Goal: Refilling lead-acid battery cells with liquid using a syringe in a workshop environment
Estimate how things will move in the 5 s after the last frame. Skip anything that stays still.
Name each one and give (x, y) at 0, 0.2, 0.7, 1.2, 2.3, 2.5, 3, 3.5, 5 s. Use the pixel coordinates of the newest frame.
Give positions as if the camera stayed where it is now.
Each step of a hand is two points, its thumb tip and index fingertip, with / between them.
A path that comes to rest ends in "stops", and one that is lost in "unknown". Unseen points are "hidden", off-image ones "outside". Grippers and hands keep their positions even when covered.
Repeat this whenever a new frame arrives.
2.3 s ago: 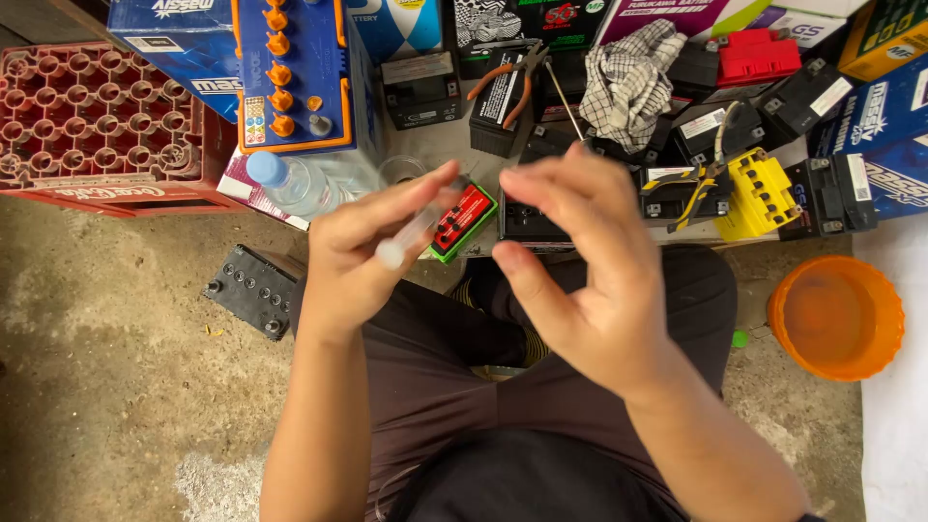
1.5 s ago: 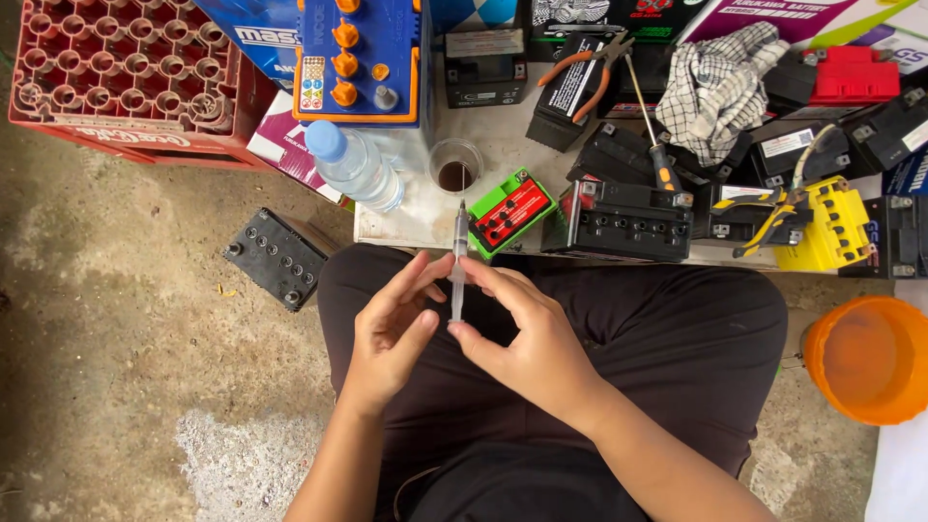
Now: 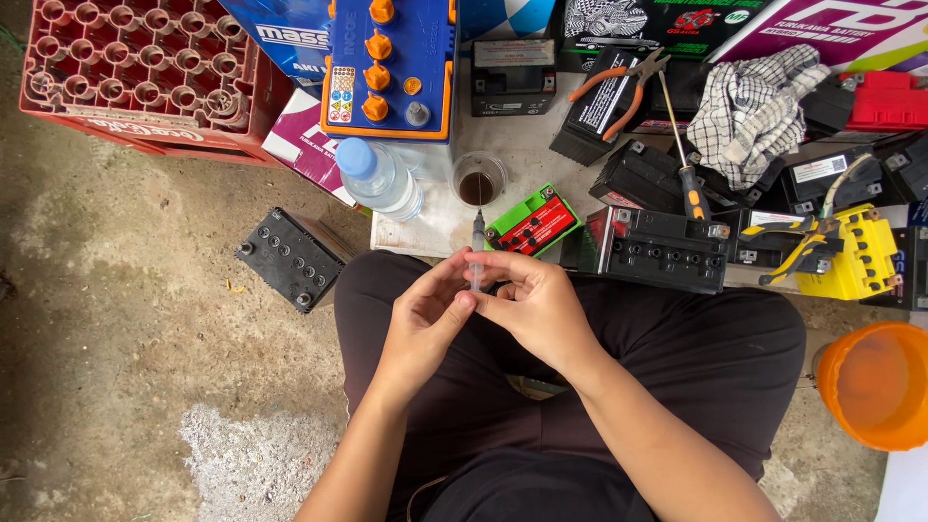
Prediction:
clear plastic syringe with needle: (477, 251) (478, 251) (477, 252) (479, 251) (550, 314) (651, 311) (786, 179) (710, 159) (683, 183)
left hand: (476, 300)/(468, 252) (477, 297)/(468, 252) (478, 293)/(468, 253) (458, 281)/(468, 255) (526, 329)/(525, 287) (573, 352)/(580, 311) (652, 144)/(673, 94) (667, 100)/(689, 45) (653, 154)/(687, 99)
right hand: (458, 304)/(466, 254) (459, 299)/(468, 252) (460, 296)/(469, 254) (463, 289)/(471, 256) (545, 365)/(548, 334) (657, 355)/(659, 324) (848, 137)/(804, 111) (739, 130)/(705, 118) (709, 163)/(682, 137)

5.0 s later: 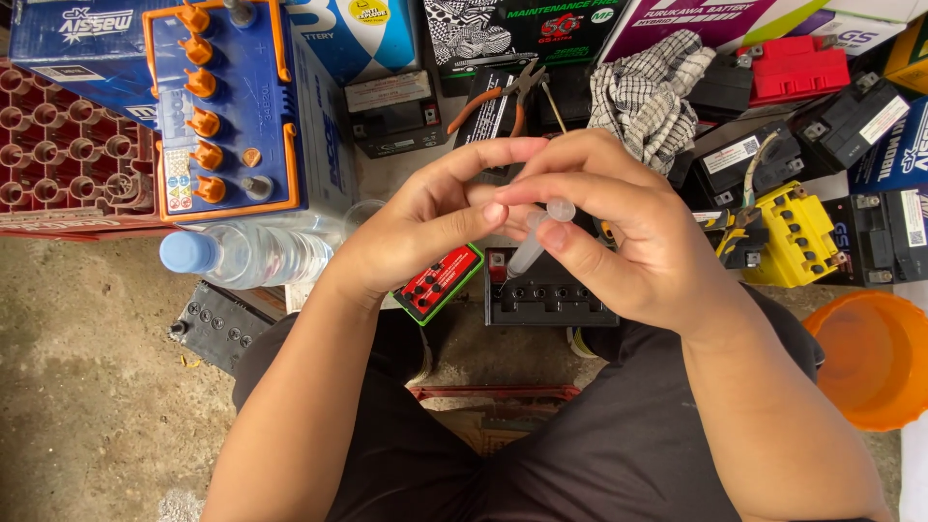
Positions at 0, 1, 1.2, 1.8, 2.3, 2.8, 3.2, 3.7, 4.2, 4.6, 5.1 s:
left hand: (500, 215)/(532, 147) (520, 231)/(554, 224) (518, 234)/(544, 231) (521, 220)/(569, 188) (525, 221)/(573, 174) (523, 227)/(561, 182) (513, 223)/(560, 186) (511, 218)/(562, 173) (513, 218)/(571, 174) (511, 215)/(568, 166) (517, 202)/(565, 175)
right hand: (539, 228)/(511, 203) (532, 239)/(497, 207) (529, 245)/(502, 224) (525, 218)/(511, 201) (523, 221)/(520, 216) (521, 231)/(513, 220) (527, 229)/(514, 224) (522, 218)/(516, 206) (527, 210)/(524, 198) (522, 201)/(517, 186) (526, 200)/(525, 195)

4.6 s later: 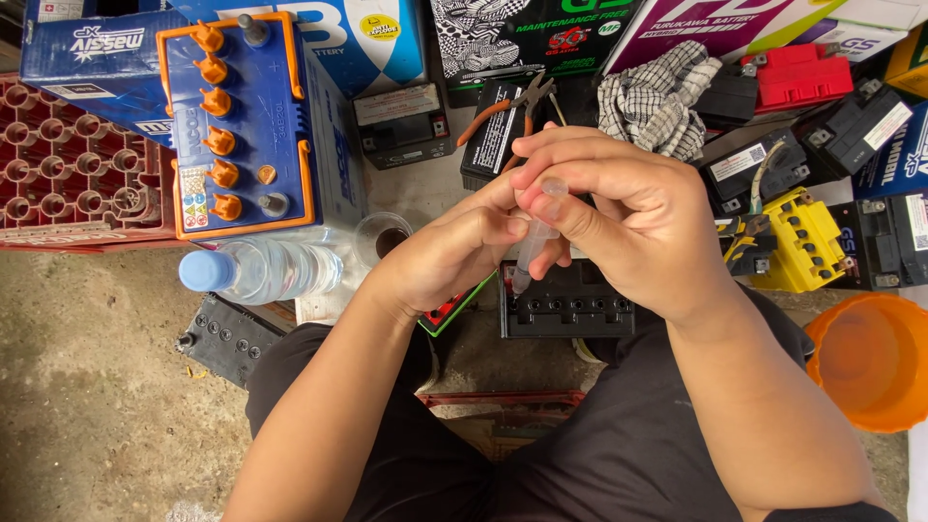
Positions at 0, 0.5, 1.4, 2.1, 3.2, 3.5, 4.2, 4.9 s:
left hand: (519, 226)/(574, 177) (524, 214)/(571, 186) (522, 221)/(574, 186) (528, 221)/(559, 233) (532, 224)/(551, 234) (536, 219)/(554, 233) (526, 222)/(542, 237) (529, 223)/(539, 234)
right hand: (530, 213)/(525, 198) (535, 212)/(533, 207) (534, 208)/(528, 201) (546, 177)/(541, 169) (546, 178)/(537, 167) (549, 171)/(536, 164) (709, 117)/(567, 101) (679, 93)/(581, 81)

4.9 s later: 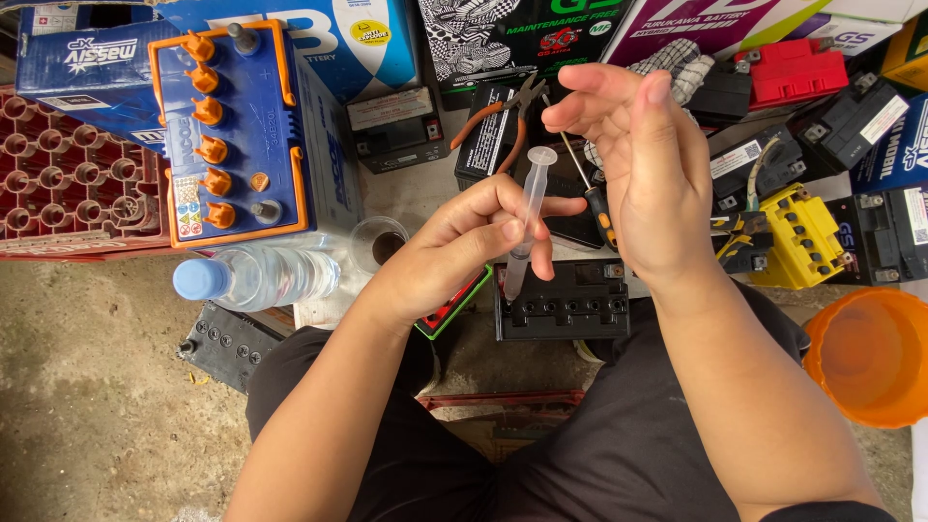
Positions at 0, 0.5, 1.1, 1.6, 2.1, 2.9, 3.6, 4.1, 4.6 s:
clear plastic syringe with needle: (526, 229) (525, 228) (523, 226) (524, 226) (525, 226) (525, 227) (525, 240) (532, 256) (529, 248)
left hand: (520, 224)/(530, 235) (520, 223)/(531, 236) (517, 221)/(534, 231) (518, 221)/(534, 231) (518, 224)/(531, 231) (517, 226)/(529, 231) (518, 245)/(547, 214) (522, 259)/(543, 242) (518, 256)/(539, 243)
right hand: (666, 90)/(570, 80) (659, 85)/(576, 73) (562, 126)/(567, 79) (554, 139)/(563, 88) (555, 136)/(566, 87) (566, 113)/(570, 78) (534, 215)/(506, 204) (544, 224)/(522, 216) (538, 211)/(519, 206)

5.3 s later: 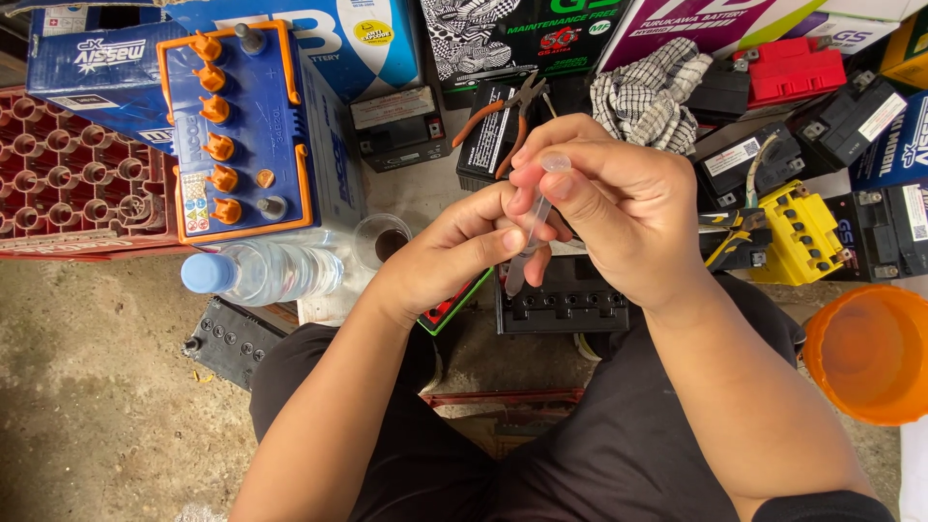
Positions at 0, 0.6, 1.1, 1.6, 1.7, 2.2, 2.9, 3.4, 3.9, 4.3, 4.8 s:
clear plastic syringe with needle: (531, 231) (531, 233) (530, 233) (531, 233) (531, 233) (529, 233) (495, 234) (467, 229) (527, 336) (876, 511) (874, 452)
left hand: (521, 236)/(546, 229) (522, 240)/(545, 237) (521, 241)/(546, 237) (522, 240)/(547, 236) (523, 241)/(548, 237) (518, 241)/(545, 235) (493, 250)/(517, 255) (476, 242)/(492, 255) (575, 347)/(570, 332) (840, 508)/(864, 511) (828, 430)/(907, 438)
right hand: (546, 182)/(525, 177) (546, 185)/(523, 185) (544, 186)/(520, 191) (543, 186)/(523, 193) (545, 184)/(520, 190) (547, 181)/(518, 182) (653, 203)/(620, 134) (642, 286)/(649, 233) (717, 413)/(736, 326) outside/(908, 440) (771, 463)/(853, 423)

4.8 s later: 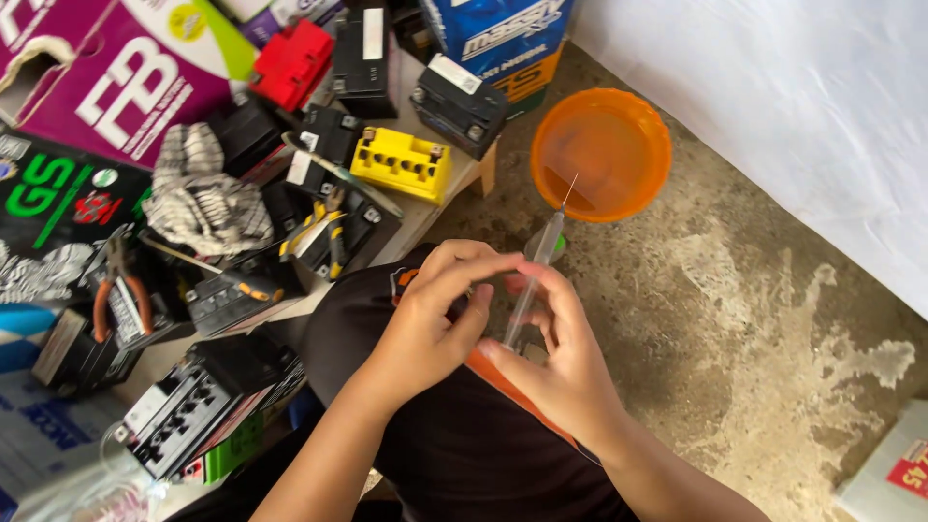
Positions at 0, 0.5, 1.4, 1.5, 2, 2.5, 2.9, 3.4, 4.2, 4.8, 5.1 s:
clear plastic syringe with needle: (532, 283) (540, 244) (546, 228) (545, 226) (555, 223) (562, 219) (566, 219) (564, 219) (565, 209) stops
left hand: (483, 301)/(516, 263) (504, 239)/(521, 208) (503, 250)/(514, 232) (501, 251)/(512, 235) (474, 253)/(501, 232) (466, 296)/(486, 274) (470, 303)/(483, 285) (483, 288)/(487, 274) (485, 284)/(485, 274) stops
right hand: (487, 354)/(516, 269) (493, 282)/(531, 227) (505, 248)/(543, 211) (505, 248)/(541, 207) (515, 245)/(540, 213) (525, 234)/(548, 211) (530, 230)/(552, 209) (530, 229)/(549, 209) (532, 219)/(549, 202) (536, 223)/(547, 196) (537, 224)/(545, 201)

